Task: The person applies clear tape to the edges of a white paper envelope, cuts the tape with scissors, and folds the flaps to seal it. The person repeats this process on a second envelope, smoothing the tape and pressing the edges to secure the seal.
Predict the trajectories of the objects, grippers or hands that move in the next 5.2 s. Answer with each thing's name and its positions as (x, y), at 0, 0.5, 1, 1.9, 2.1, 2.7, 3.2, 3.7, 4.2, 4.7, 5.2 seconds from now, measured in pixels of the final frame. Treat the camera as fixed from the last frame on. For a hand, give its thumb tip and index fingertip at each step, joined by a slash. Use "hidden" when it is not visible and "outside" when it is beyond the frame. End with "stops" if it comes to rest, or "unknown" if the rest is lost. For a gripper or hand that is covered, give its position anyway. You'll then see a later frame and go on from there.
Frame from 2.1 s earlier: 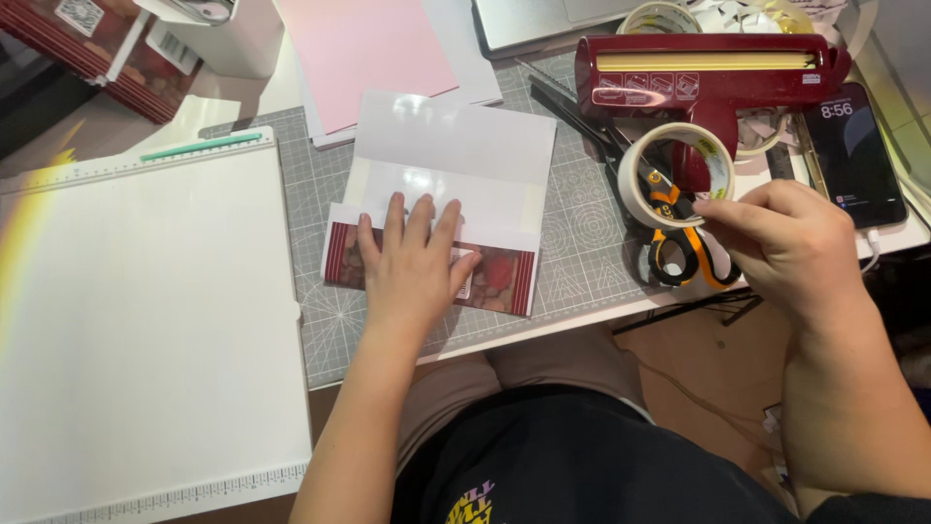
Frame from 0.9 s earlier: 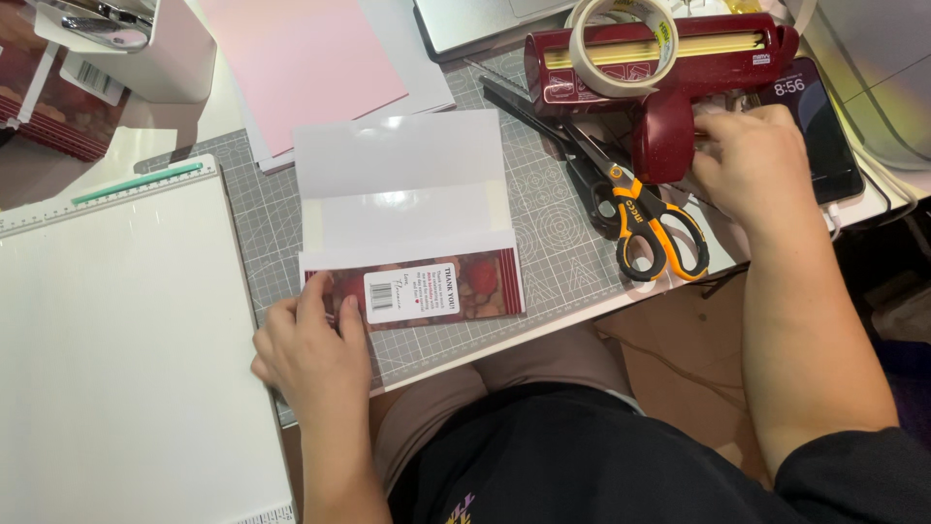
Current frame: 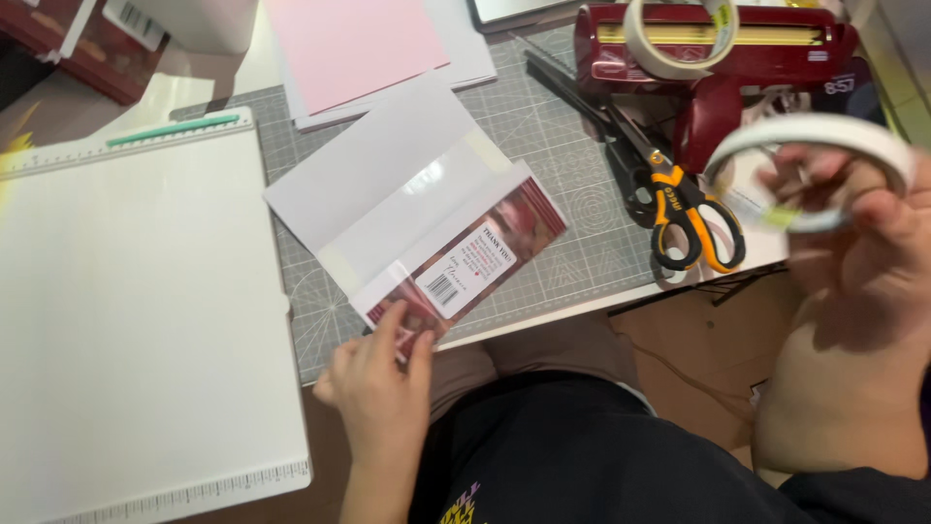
narrow double-sided tape roll: (809, 172) (614, 204) (495, 291) (613, 182) (635, 200) (533, 228) (510, 266) (534, 159) (500, 183) (472, 212) (465, 213)
white paper envelope with red print: (416, 215) (414, 207) (419, 203) (408, 203) (411, 197) (423, 195) (415, 194) (411, 192) (420, 187) stops
left hand: (433, 341)/(404, 306) (469, 327)/(469, 296) (499, 337)/(473, 281) (425, 353)/(419, 347) (439, 335)/(428, 333) (482, 354)/(462, 352) (464, 329)/(422, 284) (500, 337)/(463, 284) (498, 345)/(473, 296) (457, 344)/(441, 297) (459, 345)/(439, 299)
right hand: (862, 189)/(840, 174) (587, 257)/(581, 231) (500, 312)/(492, 282) (580, 243)/(562, 213) (652, 240)/(584, 220) (565, 235)/(536, 238) (498, 333)/(476, 303) (479, 223)/(492, 202) (437, 230)/(455, 204) (426, 260)/(433, 240) (423, 262)/(429, 243)

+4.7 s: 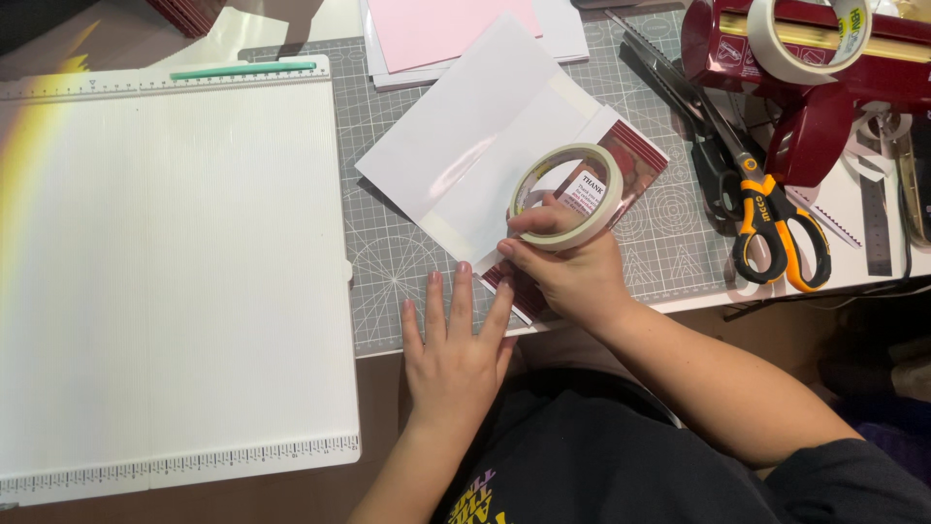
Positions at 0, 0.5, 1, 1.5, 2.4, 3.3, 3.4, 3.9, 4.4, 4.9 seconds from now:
narrow double-sided tape roll: (566, 196) (559, 197) (558, 196) (556, 197) (585, 134) (594, 145) (593, 146) (578, 149) stops
left hand: (516, 332)/(511, 282) (517, 333)/(508, 284) (516, 334)/(506, 284) (516, 331)/(508, 282) (501, 327)/(509, 279) (500, 324)/(507, 280) (500, 324)/(508, 280) (545, 337)/(503, 268) (570, 288)/(516, 211) (537, 331)/(488, 263)
right hand: (501, 241)/(512, 221) (498, 244)/(507, 224) (496, 242)/(505, 224) (495, 240)/(503, 225) (543, 196)/(538, 179) (539, 192)/(544, 177) (540, 193)/(544, 177) (538, 198)/(540, 179) (539, 200)/(534, 170) (539, 196)/(534, 166)

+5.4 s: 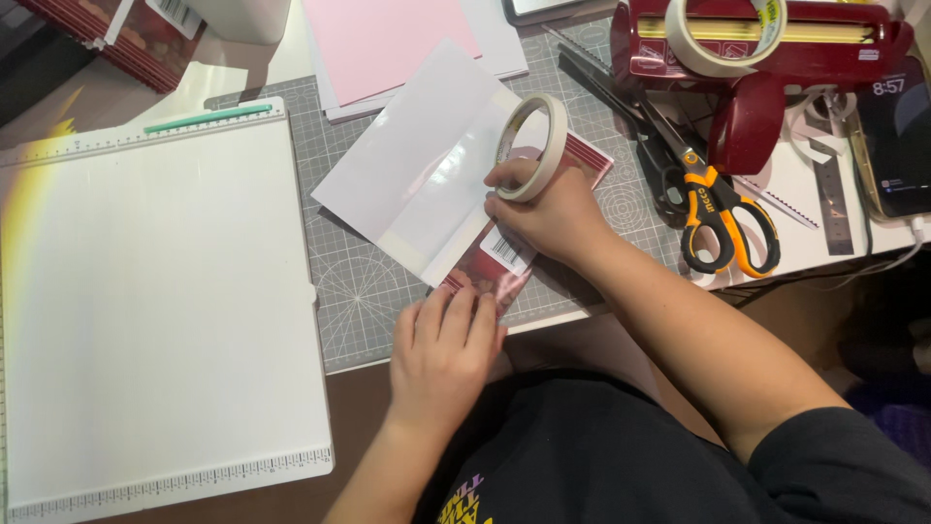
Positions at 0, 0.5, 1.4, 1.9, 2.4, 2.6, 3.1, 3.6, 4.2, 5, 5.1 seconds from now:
narrow double-sided tape roll: (531, 147) (512, 192) (551, 134) (571, 143) (564, 145) (561, 145) (561, 144) (561, 138) (585, 120) (587, 107) (585, 110)
white paper envelope with red print: (455, 182) (432, 214) (429, 208) (428, 202) (428, 202) (430, 203) (433, 205) (432, 209) (429, 206) stops
left hand: (507, 324)/(490, 297) (462, 350)/(451, 356) (510, 296)/(488, 255) (510, 295)/(488, 254) (510, 296)/(489, 255) (532, 286)/(487, 232) (507, 300)/(458, 242) (504, 299)/(470, 282) (501, 210)/(502, 193) (498, 211)/(506, 188) (504, 213)/(508, 185)
right hand: (489, 203)/(486, 178) (468, 239)/(470, 221) (507, 187)/(504, 176) (511, 185)/(514, 161) (507, 181)/(511, 160) (507, 185)/(510, 163) (509, 185)/(511, 163) (511, 189)/(513, 162) (525, 165)/(532, 143) (539, 156)/(539, 132) (538, 156)/(538, 132)

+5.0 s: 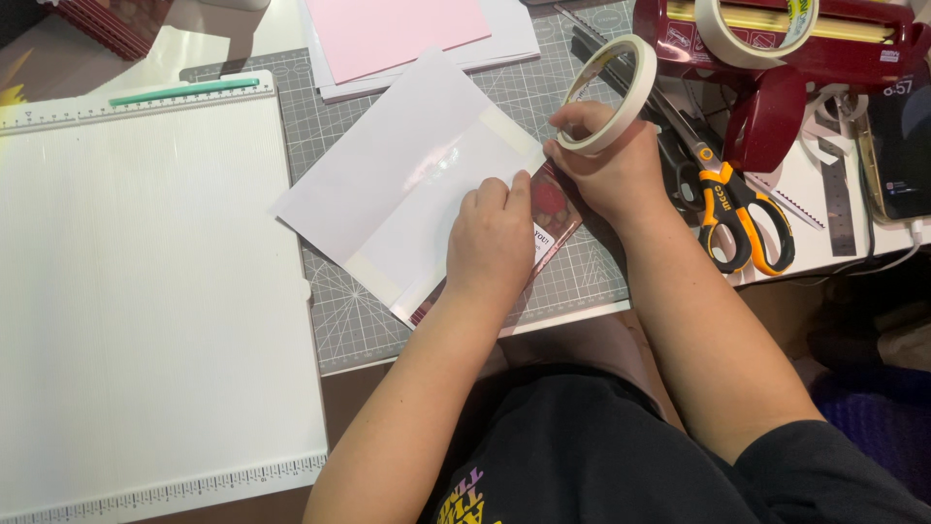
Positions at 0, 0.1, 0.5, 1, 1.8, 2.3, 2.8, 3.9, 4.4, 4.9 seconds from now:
narrow double-sided tape roll: (607, 95) (604, 97) (594, 99) (495, 154) (504, 174) (485, 183) (467, 199) (464, 200) (452, 195) (469, 183)
white paper envelope with red print: (431, 189) (432, 189) (434, 195) (433, 202) (430, 214) (421, 208) (417, 203) (417, 202) (419, 210) (428, 207)
orange and black scissors: (717, 179) (717, 179) (717, 179) (717, 179) (720, 183) (628, 327) (609, 292) (619, 285) (702, 244) (711, 184)
left hand: (509, 203)/(518, 179) (514, 205)/(519, 175) (536, 215)/(526, 164) (520, 337)/(464, 274) (534, 245)/(534, 202) (507, 217)/(504, 225) (513, 234)/(512, 205) (513, 235)/(516, 212) (504, 231)/(538, 189) (519, 230)/(560, 187)
right hand: (552, 145)/(554, 119) (551, 145)/(553, 119) (553, 145)/(550, 120) (557, 161)/(535, 120) (734, 241)/(745, 187) (682, 356)/(609, 338) (648, 316)/(595, 298) (650, 303)/(631, 320) (706, 299)/(695, 244) (722, 241)/(731, 190)

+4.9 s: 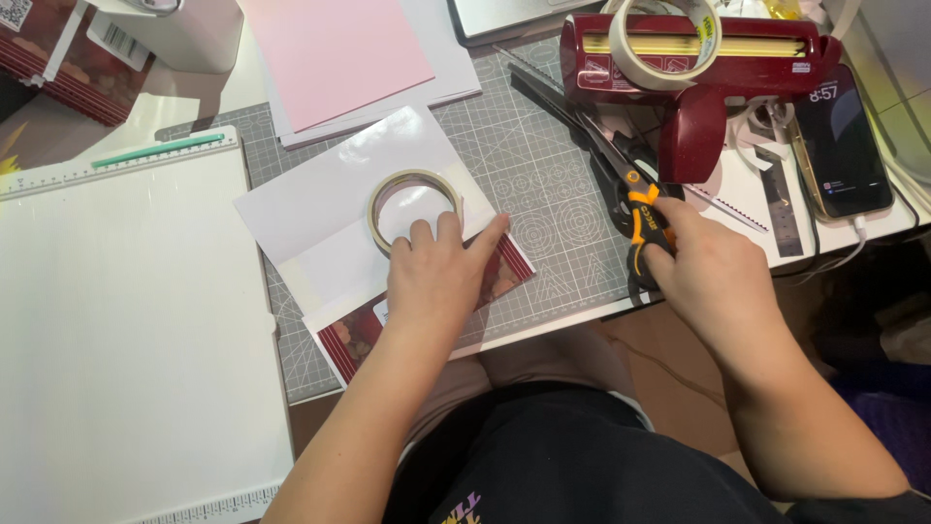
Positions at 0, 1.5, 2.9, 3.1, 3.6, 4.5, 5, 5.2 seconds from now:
narrow double-sided tape roll: (415, 214) (728, 196) stops
white paper envelope with red print: (378, 239) (385, 260) (487, 205) (499, 227) (400, 212) (392, 259) stops
left hand: (467, 254)/(500, 211) (375, 322)/(355, 285) (367, 374)/(347, 341) (438, 365)/(465, 366) (370, 341)/(365, 334) (427, 375)/(402, 342) (438, 387)/(423, 355) (437, 385)/(422, 356)
right hand: (657, 251)/(663, 202) (662, 265)/(681, 221) (619, 212)/(615, 121) (622, 211)/(605, 124) (591, 176)/(609, 91) (440, 373)/(437, 361) (438, 374)/(445, 368) (440, 371)/(446, 364)

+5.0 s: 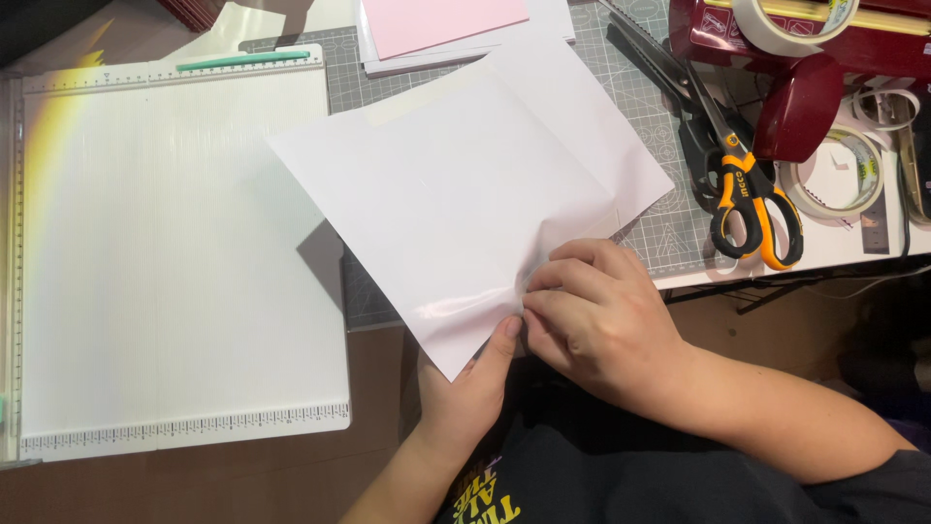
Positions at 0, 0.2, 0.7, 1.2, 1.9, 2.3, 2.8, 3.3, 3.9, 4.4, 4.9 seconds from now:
white paper envelope with red print: (477, 189) (479, 189) (478, 190) (478, 185) (479, 187) (480, 186) (490, 186) (491, 184) (506, 181) (510, 163) (510, 149)
left hand: (512, 324)/(498, 292) (510, 322)/(497, 293) (513, 324)/(495, 291) (510, 320)/(499, 294) (504, 318)/(491, 289) (510, 316)/(499, 292) (529, 324)/(519, 295) (530, 322)/(523, 301) (496, 309)/(460, 272) (444, 339)/(373, 309) (488, 302)/(487, 254)
right hand: (523, 307)/(531, 302) (524, 305)/(532, 298) (520, 305)/(529, 302) (524, 305)/(533, 298) (529, 298)/(539, 301) (531, 308)/(529, 298) (542, 303)/(547, 302) (544, 304)/(551, 303) (593, 259)/(593, 260) (611, 256)/(611, 259) (549, 278)/(563, 203)

